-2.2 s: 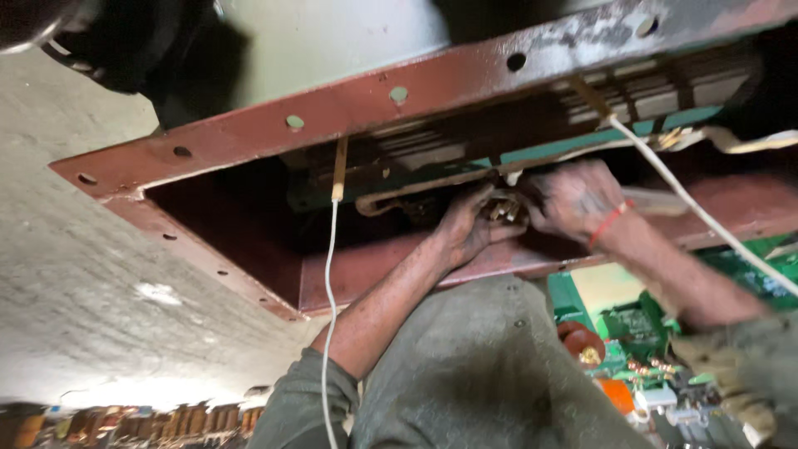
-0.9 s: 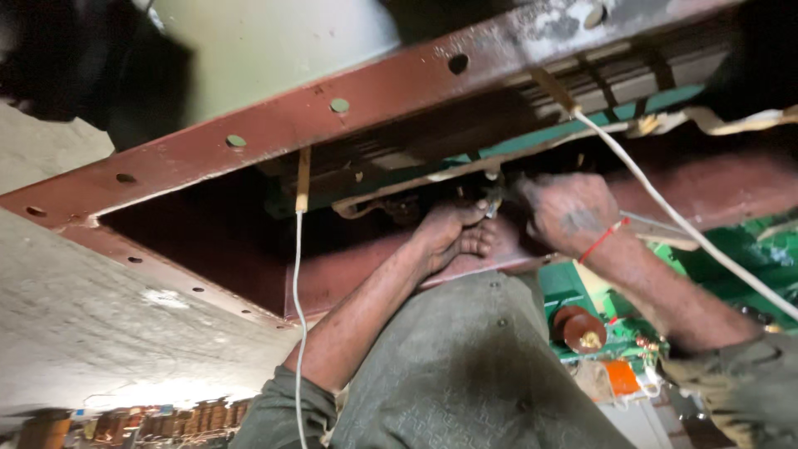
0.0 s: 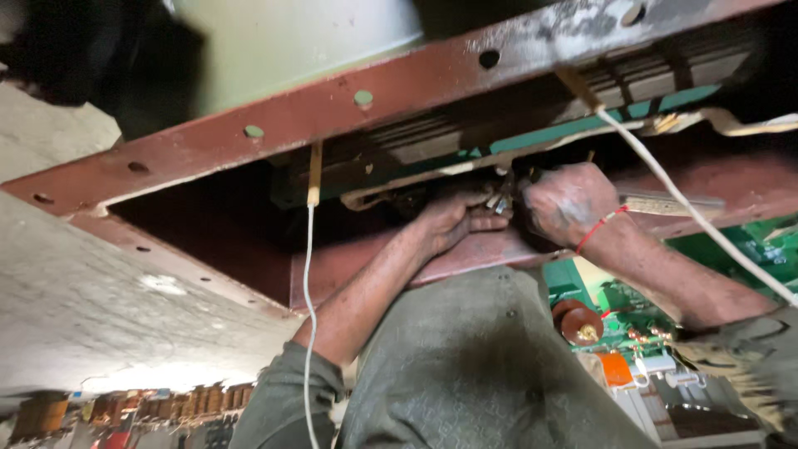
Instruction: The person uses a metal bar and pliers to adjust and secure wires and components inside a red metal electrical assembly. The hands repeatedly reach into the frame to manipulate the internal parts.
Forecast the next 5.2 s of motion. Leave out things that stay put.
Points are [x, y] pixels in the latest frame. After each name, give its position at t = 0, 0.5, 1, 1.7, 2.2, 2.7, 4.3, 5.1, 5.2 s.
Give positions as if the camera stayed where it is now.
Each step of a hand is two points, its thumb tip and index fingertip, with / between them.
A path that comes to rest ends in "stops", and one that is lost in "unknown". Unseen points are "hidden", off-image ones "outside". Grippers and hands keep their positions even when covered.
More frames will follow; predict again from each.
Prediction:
long flat metal blade with pointed tip: [620, 202] [599, 245] [605, 243] [596, 317] [561, 302] [573, 311] hidden [546, 284] [526, 307]
short paper-wrapped wire lead with bare end: [501, 200] [501, 189] [540, 204] [540, 204] [540, 204] [540, 204] [540, 204] [520, 191] [520, 183]
left hand: [490, 197]/[506, 198] [477, 190]/[485, 188] [474, 215]/[484, 210] [448, 265]/[441, 253] [485, 153]/[482, 148] unknown
right hand: [528, 214]/[539, 216] [560, 226]/[568, 221] [582, 228]/[588, 215] [577, 304]/[599, 299] [549, 291]/[556, 290] [564, 305]/[580, 285] [602, 235]/[630, 192] [530, 306]/[546, 273] [519, 312]/[530, 292]

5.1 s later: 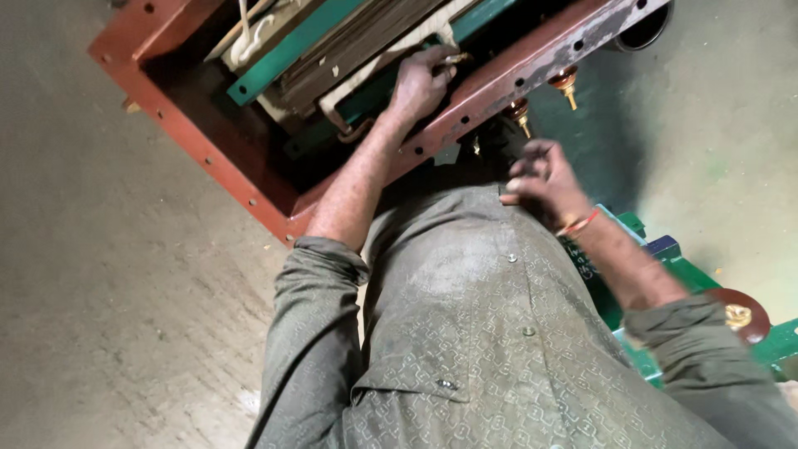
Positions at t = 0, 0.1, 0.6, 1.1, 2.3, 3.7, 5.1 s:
long flat metal blade with pointed tip: [521, 156] [507, 184] [575, 39] [554, 48] [545, 80] [581, 194] [580, 195]
short paper-wrapped wire lead with bare end: [455, 57] [455, 55] [453, 61] [434, 62] [438, 60] [436, 66] [455, 62]
left hand: [453, 69]/[455, 47] [451, 70]/[455, 54] [453, 89]/[462, 63] [453, 80]/[460, 66] [457, 81]/[462, 67] [429, 75]/[433, 69] [448, 78]/[447, 72]
right hand: [511, 183]/[521, 151] [499, 190]/[504, 165] [502, 74]/[499, 68] [472, 78]/[488, 71] [468, 70]/[487, 70] [541, 146]/[546, 144] [565, 185]/[570, 180]

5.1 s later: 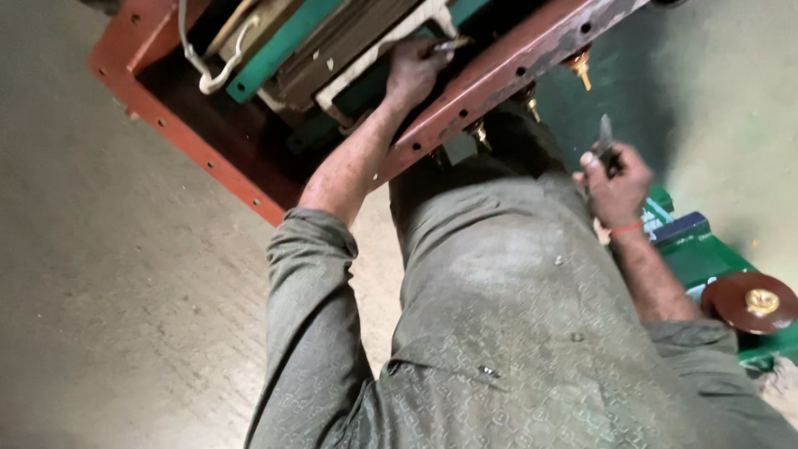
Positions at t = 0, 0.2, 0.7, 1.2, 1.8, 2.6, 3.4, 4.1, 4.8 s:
long flat metal blade with pointed tip: [606, 168] [606, 160] [582, 167] [582, 148] outside outside [482, 5] [482, 7] outside
short paper-wrapped wire lead with bare end: [451, 44] [447, 52] [445, 50] [444, 57] [428, 55] [437, 73] [440, 63] [446, 67] [449, 15]
left hand: [447, 57]/[446, 49] [444, 61]/[439, 58] [446, 60]/[445, 44] [437, 65]/[444, 53] [423, 71]/[432, 61] [432, 65]/[443, 60] [422, 81]/[432, 73] [422, 93]/[430, 89] [376, 156]/[378, 147]
right hand: [588, 159]/[594, 153] [591, 145]/[596, 139] [567, 150]/[573, 144] [573, 125]/[575, 122] [464, 2]/outside [448, 15]/[448, 4] [435, 34]/[439, 27] [451, 49]/[451, 37] outside

